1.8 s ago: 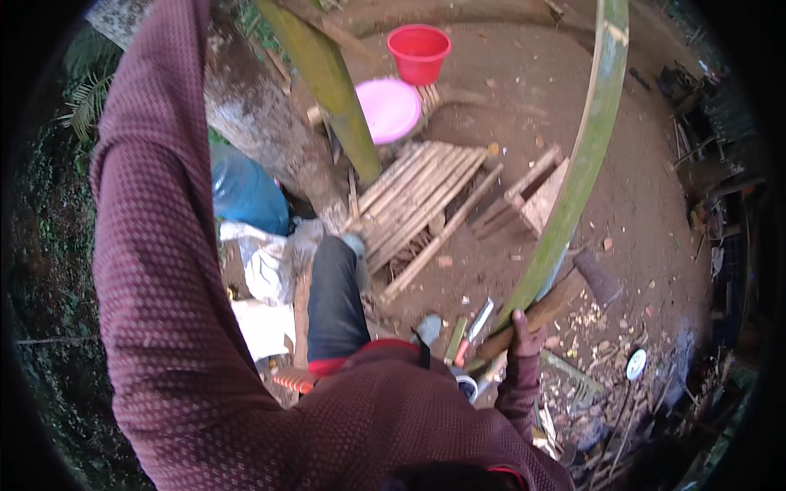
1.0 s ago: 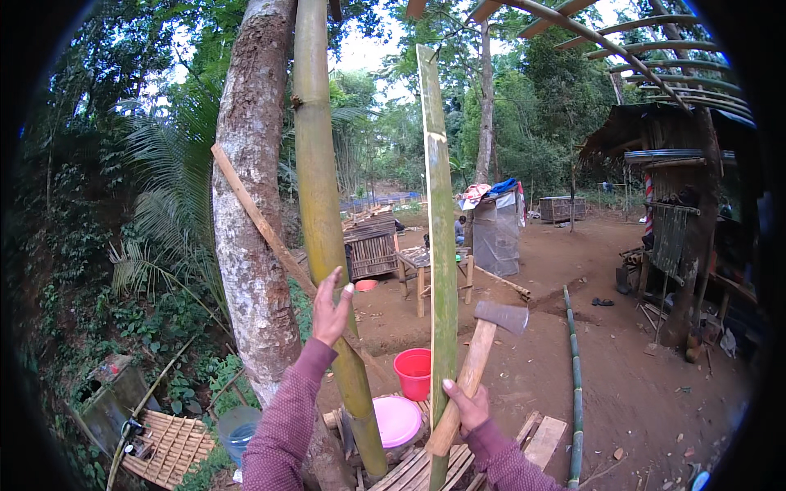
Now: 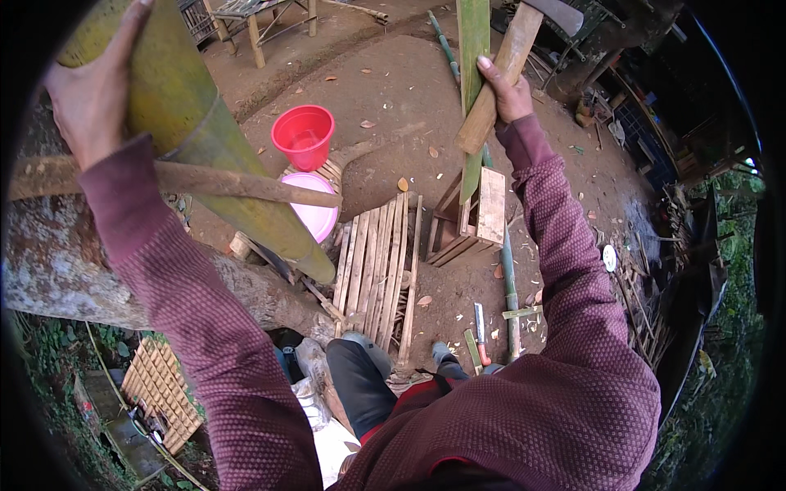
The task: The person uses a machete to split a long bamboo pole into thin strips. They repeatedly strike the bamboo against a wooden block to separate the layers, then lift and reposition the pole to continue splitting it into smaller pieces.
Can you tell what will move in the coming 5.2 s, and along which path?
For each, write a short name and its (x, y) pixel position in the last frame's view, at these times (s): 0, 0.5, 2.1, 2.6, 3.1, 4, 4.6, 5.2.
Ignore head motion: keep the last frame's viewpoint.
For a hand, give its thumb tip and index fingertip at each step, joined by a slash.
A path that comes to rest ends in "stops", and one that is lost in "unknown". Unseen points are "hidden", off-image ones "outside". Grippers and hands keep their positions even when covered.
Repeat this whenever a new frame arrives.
long green split bamboo slat: (473, 43) outside hidden hidden hidden hidden hidden hidden
wooden-handled hatchet: (510, 61) (516, 15) hidden hidden hidden hidden hidden hidden
right hand: (478, 61)/(475, 61) (479, 12)/(480, 16) unknown

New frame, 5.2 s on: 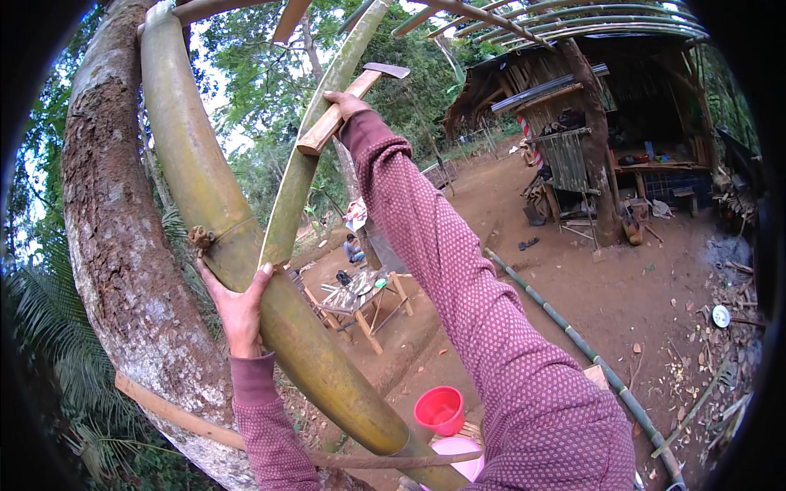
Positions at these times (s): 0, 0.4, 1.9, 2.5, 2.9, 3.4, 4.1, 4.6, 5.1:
long green split bamboo slat: (323, 104) (321, 113) (283, 83) (255, 94) (260, 93) (270, 84) (265, 83) (288, 89) (306, 100)
wooden-handled hatchet: (345, 104) (352, 102) (308, 82) (297, 77) (294, 86) (300, 80) (276, 75) (315, 83) (327, 107)
left hand: (269, 266)/(210, 256) (275, 268)/(209, 257) (201, 232)/(186, 223) (180, 219)/(175, 217) (173, 202)/(168, 204) (191, 182)/(188, 191) (187, 183)/(186, 180) (237, 228)/(213, 205) (265, 267)/(243, 238)
right hand: (325, 93)/(329, 98) (334, 85)/(335, 93) (289, 66)/(288, 71) (279, 63)/(272, 64) (274, 70)/(273, 75) (281, 71)/(285, 77) (283, 60)/(278, 66) (299, 70)/(301, 72) (309, 95)/(311, 96)

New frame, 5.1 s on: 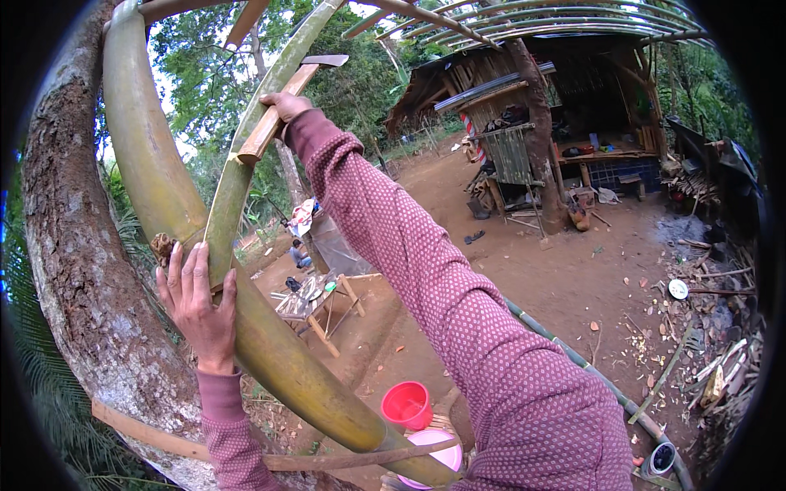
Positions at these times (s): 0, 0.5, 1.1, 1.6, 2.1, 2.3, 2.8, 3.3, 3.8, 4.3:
long green split bamboo slat: (262, 101) (229, 202) (221, 205) (224, 176) (244, 104) (245, 98) (238, 115) (235, 120) (245, 103) (212, 177)
left hand: (225, 272)/(203, 243) (233, 272)/(172, 266) (213, 262)/(180, 256) (197, 254)/(170, 260) (177, 255)/(161, 253) (178, 249)/(162, 247) (187, 252)/(166, 245) (188, 252)/(159, 245) (186, 250)/(156, 241) (188, 244)/(159, 238)
right hand: (261, 96)/(263, 97) (272, 99)/(274, 106) (271, 83)/(269, 92) (264, 80)/(262, 88) (247, 94)/(255, 101) (247, 90)/(252, 97) (255, 84)/(253, 86) (254, 87)/(251, 92) (255, 84)/(254, 91) (263, 81)/(261, 89)

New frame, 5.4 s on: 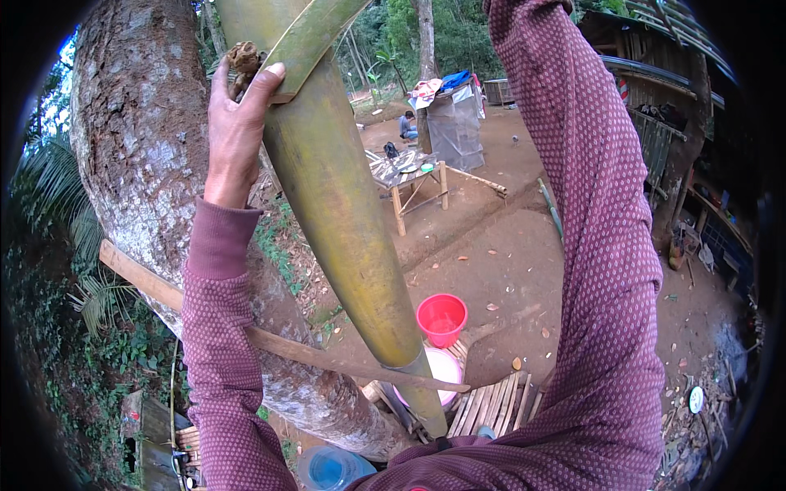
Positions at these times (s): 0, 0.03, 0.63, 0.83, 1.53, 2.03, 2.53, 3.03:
long green split bamboo slat: (329, 18) (333, 17) (353, 6) outside outside outside outside outside
left hand: (285, 65)/(253, 53) (286, 66)/(253, 53) (291, 67)/(250, 53) (295, 67)/(236, 59) (286, 74)/(246, 67) (276, 74)/(244, 67) (275, 74)/(244, 67) (285, 58)/(249, 60)

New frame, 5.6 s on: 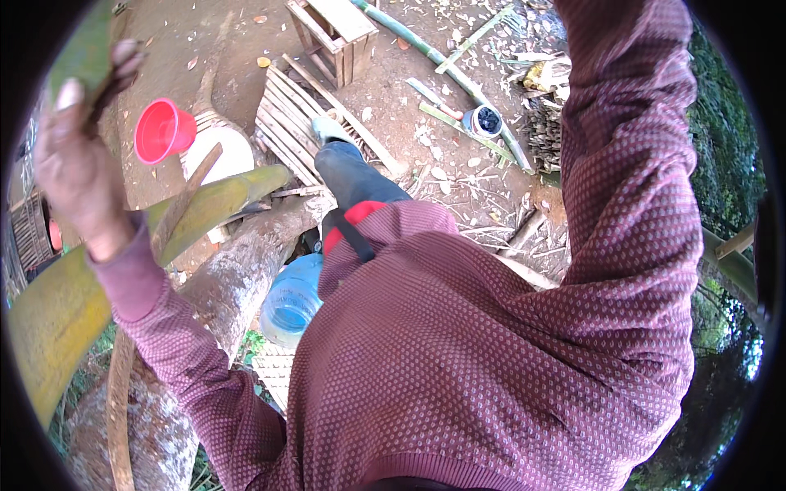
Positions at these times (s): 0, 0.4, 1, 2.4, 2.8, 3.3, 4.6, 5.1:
long green split bamboo slat: (83, 49) (272, 42) (436, 65) (385, 98) (378, 85) (382, 84) (495, 75) (491, 55)
wooden-handled hatchet: hidden hidden (443, 74) (434, 123) (440, 129) stops
short green bamboo strip: (474, 38) (474, 38) (474, 38) (474, 38) (474, 38) (469, 47) (452, 78) (452, 78)
left hand: (72, 78)/(98, 40) (257, 105)/(258, 88) (430, 145)/(431, 143) (400, 151)/(398, 148) (396, 148)/(396, 146) (397, 146)/(396, 145) (461, 88)/(457, 90) (482, 124)/(460, 114)

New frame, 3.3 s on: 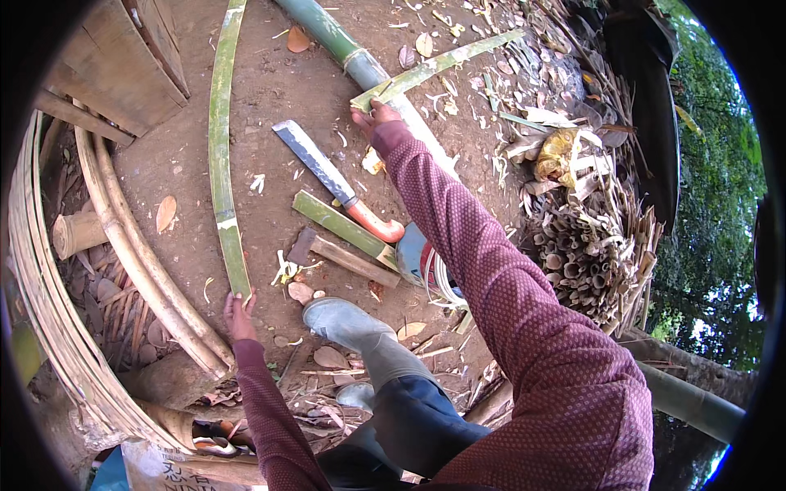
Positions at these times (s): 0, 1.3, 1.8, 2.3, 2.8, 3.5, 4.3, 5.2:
long green split bamboo slat: (220, 135) (595, 124) hidden hidden hidden hidden hidden hidden
left hand: (236, 296)/(237, 290) (464, 161)/(408, 166) unknown
right hand: (360, 107)/(364, 100) outside unknown

